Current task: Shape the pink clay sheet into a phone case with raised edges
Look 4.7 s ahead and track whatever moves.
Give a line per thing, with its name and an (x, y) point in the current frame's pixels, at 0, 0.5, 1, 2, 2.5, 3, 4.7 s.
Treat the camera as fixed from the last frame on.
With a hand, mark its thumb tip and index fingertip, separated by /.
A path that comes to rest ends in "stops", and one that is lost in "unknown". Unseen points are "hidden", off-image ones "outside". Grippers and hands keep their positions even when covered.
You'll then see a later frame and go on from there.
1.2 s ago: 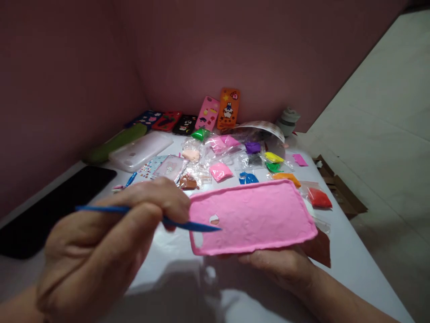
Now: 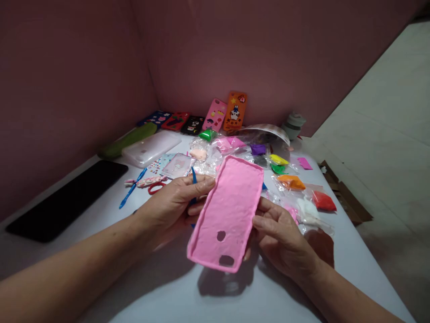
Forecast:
pink clay phone case: (228, 212) (230, 213) (230, 214) (235, 217) (237, 220) (258, 252) hidden
blue flat-bladed sculpting tool: (195, 196) (195, 197) (195, 198) (197, 202) (198, 204) (193, 205) (196, 201)
left hand: (219, 182)/(208, 199) (220, 183)/(206, 201) (220, 184)/(206, 200) (224, 190)/(206, 206) (226, 194)/(207, 208) (215, 176)/(226, 196) (217, 191)/(225, 173)
right hand: (251, 218)/(239, 200) (251, 214)/(240, 204) (255, 205)/(243, 204) (263, 195)/(253, 199) (273, 190)/(260, 197) (258, 192)/(234, 204) unknown

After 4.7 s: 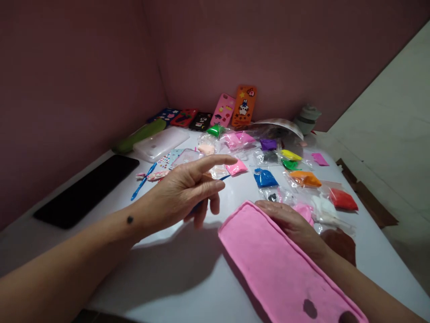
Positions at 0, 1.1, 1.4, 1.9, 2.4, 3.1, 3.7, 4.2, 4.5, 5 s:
pink clay phone case: hidden (279, 268) (277, 268) (276, 270) (276, 270) (275, 270) (276, 269) (273, 267) (272, 265) (268, 262)
blue flat-bladed sculpting tool: (205, 193) (203, 198) (206, 210) (210, 226) (212, 233) (212, 228) (213, 233) (208, 227) (208, 216) (211, 216)
left hand: (227, 182)/(235, 165) (238, 213)/(254, 222) (238, 215)/(244, 219) (238, 220)/(242, 225) (238, 221)/(248, 225) (236, 219)/(245, 223) (241, 219)/(250, 225) (239, 220)/(247, 226) (236, 219)/(248, 221) (238, 220)/(251, 224)

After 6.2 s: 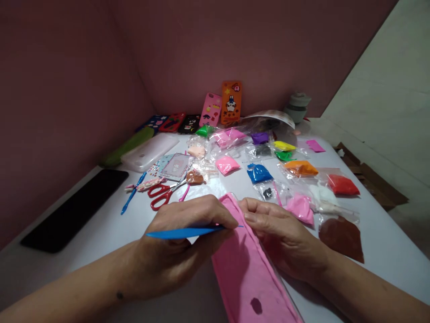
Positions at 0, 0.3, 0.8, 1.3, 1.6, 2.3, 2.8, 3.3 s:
pink clay phone case: (246, 263) (242, 263) (237, 258) (234, 258) (233, 257) (242, 259) (238, 262) (239, 264)
blue flat-bladed sculpting tool: (193, 231) (195, 237) (195, 235) (194, 231) (195, 220) (198, 252) (202, 261) (202, 268)
left hand: (224, 231)/(235, 237) (227, 235)/(239, 243) (225, 233)/(236, 240) (224, 231)/(235, 237) (222, 226)/(231, 233) (234, 240)/(248, 250) (228, 235)/(247, 237) (232, 238)/(248, 235)
right hand: (243, 217)/(239, 224) (242, 217)/(239, 223) (243, 221)/(240, 222) (241, 221)/(240, 221) (241, 220)/(240, 220) (241, 217)/(245, 220) (241, 219)/(243, 221) (242, 226)/(242, 224)

